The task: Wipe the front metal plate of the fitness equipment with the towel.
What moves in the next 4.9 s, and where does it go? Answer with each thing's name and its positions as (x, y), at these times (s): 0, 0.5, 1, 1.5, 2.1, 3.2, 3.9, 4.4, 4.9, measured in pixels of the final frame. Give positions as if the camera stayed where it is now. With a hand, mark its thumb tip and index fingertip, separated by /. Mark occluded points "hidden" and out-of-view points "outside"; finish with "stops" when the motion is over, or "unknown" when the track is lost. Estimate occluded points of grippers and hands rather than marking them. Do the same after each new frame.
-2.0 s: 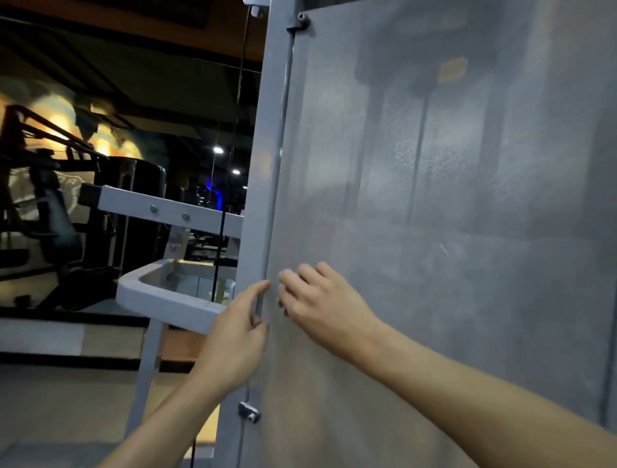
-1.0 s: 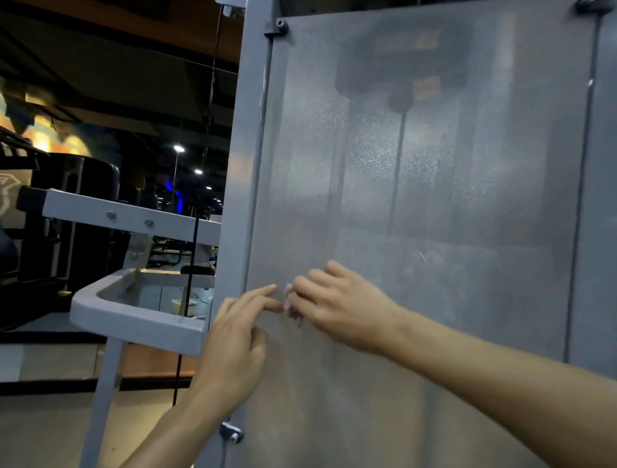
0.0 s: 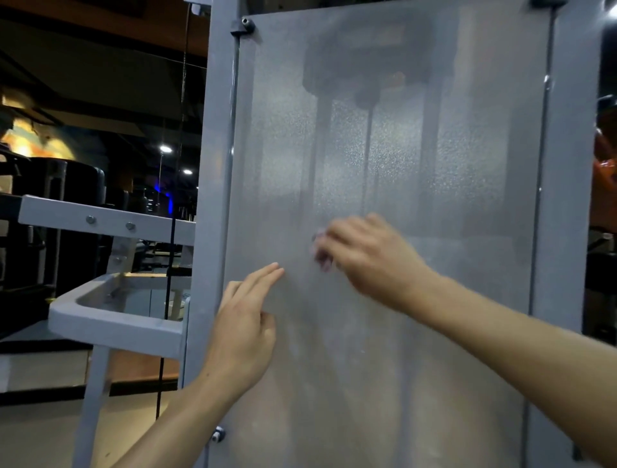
small purple towel: (321, 251) (352, 227) (380, 225) (400, 231) (404, 321) (456, 265) (486, 301) (496, 310) (495, 355)
left hand: (253, 320)/(280, 269) (261, 318)/(289, 268) (283, 313)/(316, 265) (307, 322)/(337, 277) (314, 340)/(343, 288) (335, 344)/(361, 289) (363, 348)/(393, 297) (359, 357)/(392, 300) (374, 376)/(406, 321)
right hand: (329, 241)/(326, 248) (363, 221)/(352, 224) (395, 224)/(386, 222) (415, 228)/(407, 228) (408, 312)/(410, 317) (474, 267)/(466, 267) (498, 309)/(491, 298) (515, 315)/(498, 304) (515, 366)/(499, 353)

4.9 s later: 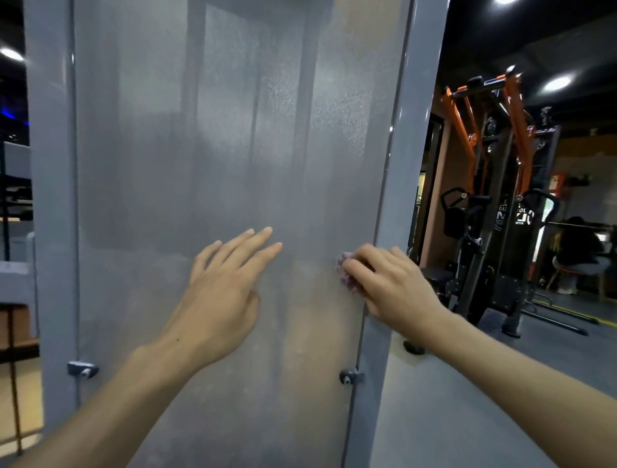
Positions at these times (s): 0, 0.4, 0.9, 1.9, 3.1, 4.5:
small purple towel: (346, 272) (354, 270) (348, 302) (322, 304) (307, 283) (304, 248)
left hand: (242, 295)/(276, 248) (254, 360)/(283, 308) (255, 396)/(276, 344) (243, 408)/(264, 353) (234, 401)/(252, 344) (224, 400)/(241, 341)
right hand: (358, 279)/(349, 271) (369, 277)/(360, 265) (361, 305)/(354, 298) (331, 307)/(326, 304) (312, 277)/(304, 270) (307, 242)/(303, 229)

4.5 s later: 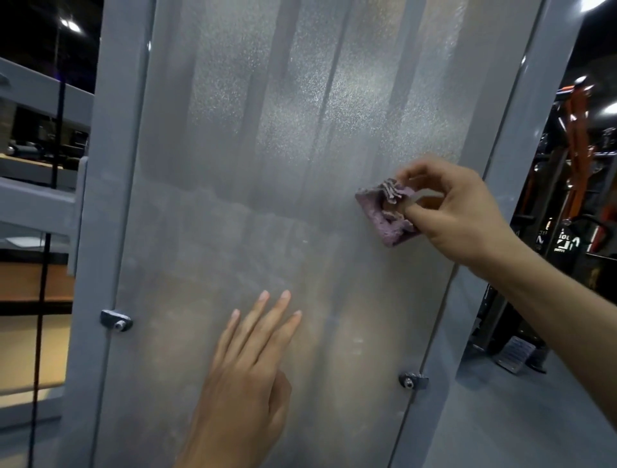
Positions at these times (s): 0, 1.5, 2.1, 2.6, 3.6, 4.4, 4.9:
small purple towel: (389, 212) (340, 261) (322, 269) (325, 231) (303, 217) (280, 215) (259, 226)
left hand: (275, 376)/(300, 312) (258, 346)/(274, 323) (246, 334)/(265, 307) (256, 332)/(265, 296) (231, 353)/(237, 304) (207, 356)/(216, 306) (196, 350)/(206, 296)
right hand: (393, 206)/(392, 189) (336, 255)/(354, 253) (320, 260)/(340, 252) (321, 218)/(346, 219) (299, 198)/(322, 200) (275, 188)/(306, 195) (253, 210)/(277, 209)

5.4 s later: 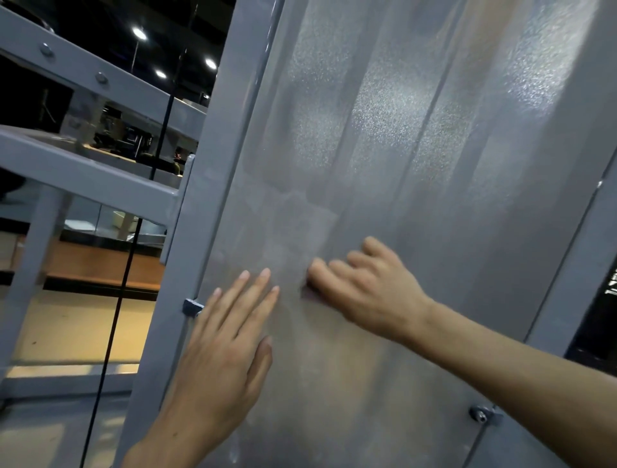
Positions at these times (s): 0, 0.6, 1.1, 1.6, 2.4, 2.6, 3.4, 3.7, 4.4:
small purple towel: (310, 289) (314, 242) (318, 204) (306, 204) (286, 201) (261, 240) (263, 186) (249, 203) (211, 231)
left hand: (267, 338)/(275, 289) (260, 337)/(269, 287) (257, 336)/(266, 286) (247, 332)/(254, 279) (238, 326)/(243, 275) (236, 323)/(238, 272) (216, 324)/(218, 270) (213, 322)/(214, 270) (205, 321)/(208, 267)
right hand: (310, 270)/(328, 260) (309, 228)/(335, 227) (312, 185)/(340, 191) (306, 177)/(333, 191) (284, 182)/(305, 190) (258, 225)/(277, 229) (263, 163)/(285, 173) (246, 187)/(268, 191) (215, 210)/(225, 215)

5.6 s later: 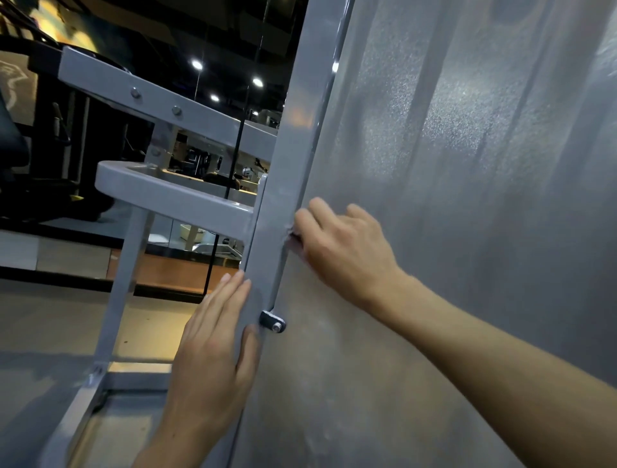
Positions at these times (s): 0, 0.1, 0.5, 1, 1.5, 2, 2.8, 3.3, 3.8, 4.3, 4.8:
small purple towel: (294, 241) (276, 289) (275, 322) (255, 397) (279, 374) (272, 359) (247, 308) (261, 306) (261, 301) (279, 317) (279, 311)
left hand: (254, 324)/(250, 279) (251, 324)/(247, 278) (237, 321)/(235, 273) (199, 306)/(203, 269) (281, 355)/(277, 374) (278, 353)/(284, 348) (259, 308)/(260, 303) (263, 306)/(270, 306) (255, 304)/(266, 298) (279, 323)/(284, 322) (284, 317)/(291, 310)
right hand: (298, 223)/(311, 229) (286, 272)/(291, 279) (286, 303)/(295, 311) (235, 369)/(242, 360) (296, 354)/(296, 363) (282, 387)/(282, 390) (312, 381)/(323, 385) (323, 377)/(332, 378) (327, 384)/(335, 383) (334, 386)/(340, 386) (334, 386)/(341, 386)

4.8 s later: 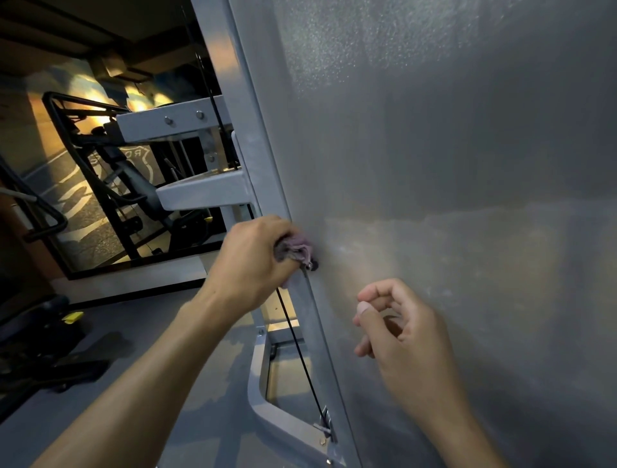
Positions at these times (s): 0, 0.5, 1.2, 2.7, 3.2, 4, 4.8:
small purple towel: (295, 252) (305, 253) (294, 280) (301, 256) (307, 267) (290, 276) (302, 261)
left hand: (304, 255)/(306, 247) (302, 255)/(313, 247) (302, 265)/(297, 271) (301, 263)/(302, 257) (315, 277)/(321, 270) (297, 264)/(293, 255) (306, 264)/(301, 261)
right hand: (364, 305)/(360, 304) (365, 310)/(363, 311) (373, 314)/(370, 315) (364, 321)/(361, 317) (365, 326)/(363, 328) (365, 333)/(363, 328) (341, 336)/(339, 334)

